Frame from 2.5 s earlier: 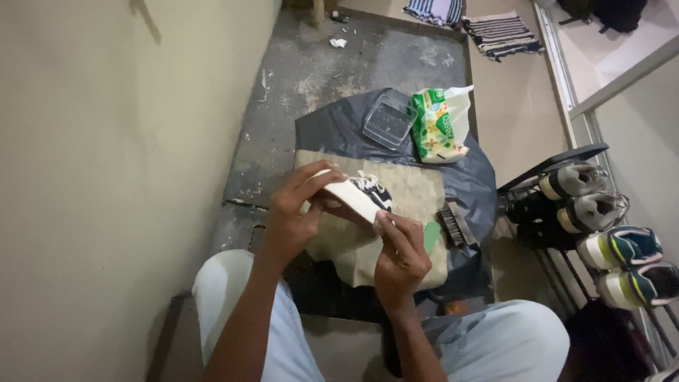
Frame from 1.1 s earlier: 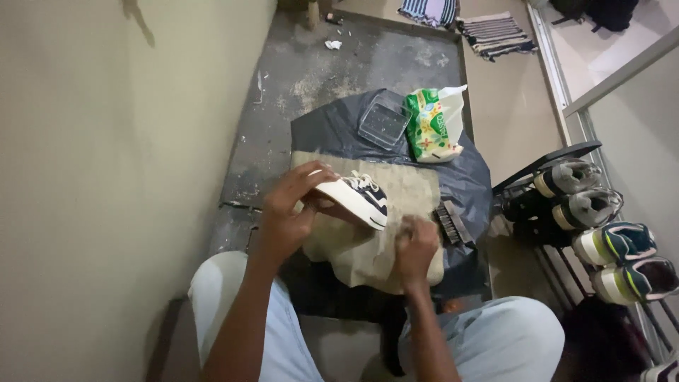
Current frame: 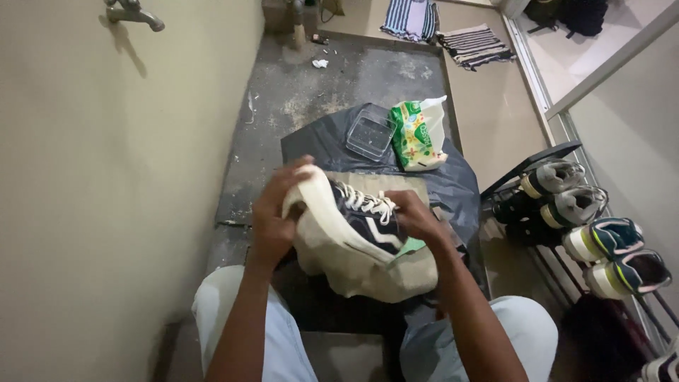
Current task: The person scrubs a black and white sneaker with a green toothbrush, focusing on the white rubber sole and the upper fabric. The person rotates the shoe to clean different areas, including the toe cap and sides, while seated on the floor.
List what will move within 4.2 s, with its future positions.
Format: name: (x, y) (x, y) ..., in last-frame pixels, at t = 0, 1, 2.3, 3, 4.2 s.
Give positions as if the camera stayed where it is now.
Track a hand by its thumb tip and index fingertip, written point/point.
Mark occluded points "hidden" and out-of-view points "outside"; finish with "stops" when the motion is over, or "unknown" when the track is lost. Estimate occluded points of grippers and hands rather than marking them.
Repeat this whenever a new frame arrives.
black and white sneaker: (348, 220) (350, 221) (360, 222) (365, 222) (350, 218)
green cleaning brush: (412, 246) (412, 246) (429, 244) (447, 245) (366, 161)
left hand: (313, 198)/(314, 174) (349, 237)/(340, 208) (376, 242)/(359, 231) (377, 237)/(352, 211) (346, 224)/(356, 191)
right hand: (371, 219)/(367, 207) (369, 251)/(374, 257) (423, 266)/(421, 256) (434, 267)/(442, 251) (382, 172)/(375, 162)

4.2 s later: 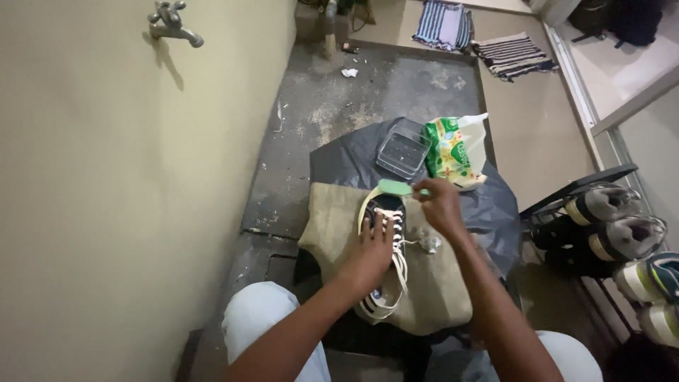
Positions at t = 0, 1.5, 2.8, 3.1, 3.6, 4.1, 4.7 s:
black and white sneaker: (382, 250) (370, 240) (381, 256) stops
green cleaning brush: (401, 190) (358, 248) (411, 227) (410, 258) (410, 264) (407, 233) (408, 230)
left hand: (377, 257)/(389, 221) (399, 269)/(400, 241) (378, 261)/(392, 237) (375, 259)/(388, 233) stops
right hand: (416, 199)/(410, 189) (377, 232)/(361, 234) (408, 252)/(412, 233) (408, 290)/(412, 266) (410, 295)/(410, 272) (403, 259)/(407, 237) (405, 259)/(406, 238)

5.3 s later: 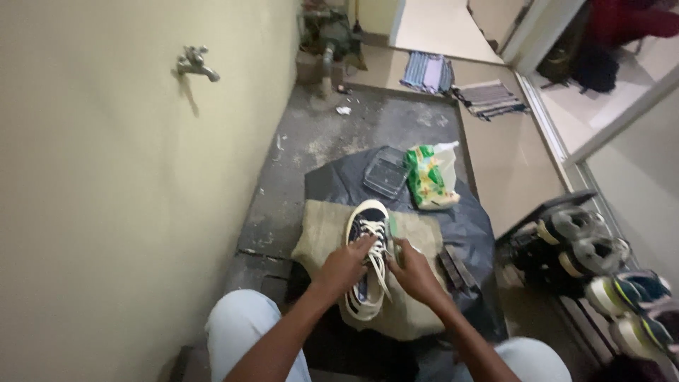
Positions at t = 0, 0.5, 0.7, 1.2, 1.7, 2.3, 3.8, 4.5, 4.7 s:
green cleaning brush: (394, 231) (395, 250) (398, 238) (397, 241) (396, 262) (396, 230) (396, 265) (395, 225) (395, 244)
right hand: (388, 262)/(393, 243) (389, 285)/(392, 256) (386, 271)/(392, 248) (393, 272)/(397, 250) (401, 304)/(398, 274) (394, 265)/(397, 245) (399, 310)/(396, 278) (390, 254)/(393, 240) (394, 278)/(394, 257)

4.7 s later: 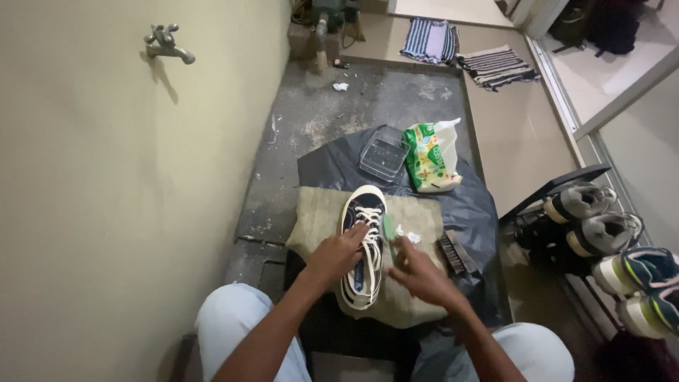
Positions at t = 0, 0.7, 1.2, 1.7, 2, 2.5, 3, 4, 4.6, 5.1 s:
green cleaning brush: (390, 235) (388, 216) (390, 263) (390, 216) (389, 218) (388, 270) (388, 214) (384, 201) (388, 294) (387, 218)
right hand: (389, 271)/(389, 247) (386, 243)/(385, 229) (384, 302)/(386, 284) (385, 251)/(388, 235) (386, 249)/(387, 233) (387, 305)/(389, 286) (385, 234)/(387, 224) (385, 222)/(385, 207) (392, 327)/(394, 306) (389, 246)/(387, 229)

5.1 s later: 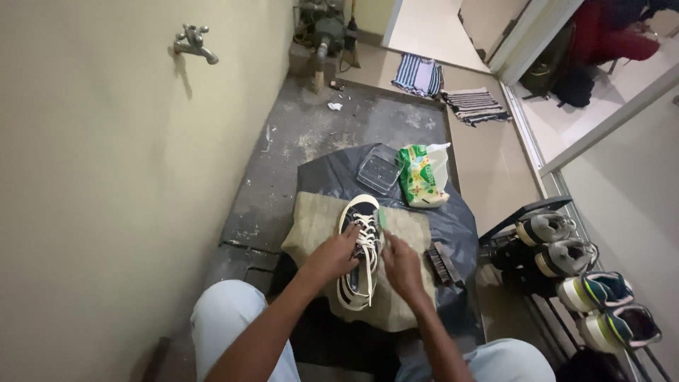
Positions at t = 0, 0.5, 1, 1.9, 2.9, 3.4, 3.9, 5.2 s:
green cleaning brush: (383, 223) (372, 206) (355, 208) (359, 215) (357, 228) (347, 248) (342, 249) (344, 257)
left hand: (354, 261)/(359, 226) (350, 260)/(359, 229) (351, 259)/(359, 229) (376, 263)/(384, 254) (348, 278)/(343, 261) (358, 289)/(340, 269) (354, 286)/(342, 260) (352, 286)/(351, 273)
right hand: (384, 249)/(382, 234) (401, 222)/(378, 209) (387, 216)/(360, 211) (391, 215)/(365, 215) (378, 236)/(366, 231) (350, 274)/(351, 258) (341, 278)/(343, 260) (347, 286)/(344, 264)

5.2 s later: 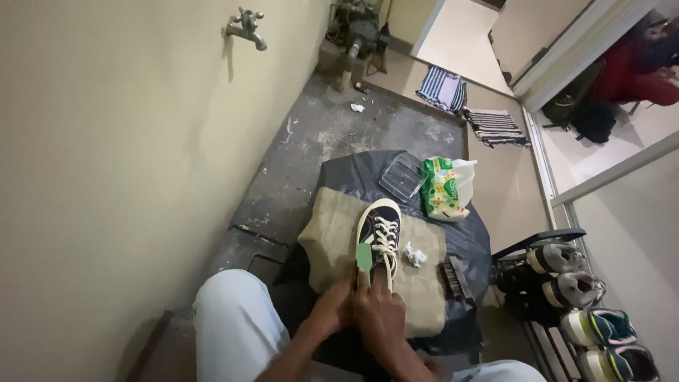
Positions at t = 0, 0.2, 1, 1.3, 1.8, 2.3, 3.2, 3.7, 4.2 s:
green cleaning brush: (364, 261) (369, 238) (370, 221) (364, 271) (360, 293) (384, 321) (405, 287) stops
left hand: (370, 290)/(368, 278) (377, 308)/(365, 260) (374, 311)/(369, 260) (363, 309)/(362, 262) (341, 284)/(346, 256) (373, 291)/(383, 285) (374, 304)/(377, 304) (377, 303)/(375, 304) (380, 281)/(380, 276)
right hand: (363, 290)/(363, 268) (361, 291)/(367, 247) (372, 246)/(369, 228) (360, 307)/(364, 280) (371, 324)/(362, 304) (405, 347)/(402, 330) (428, 280)/(423, 274) (426, 277)/(423, 269) (426, 281)/(426, 275)

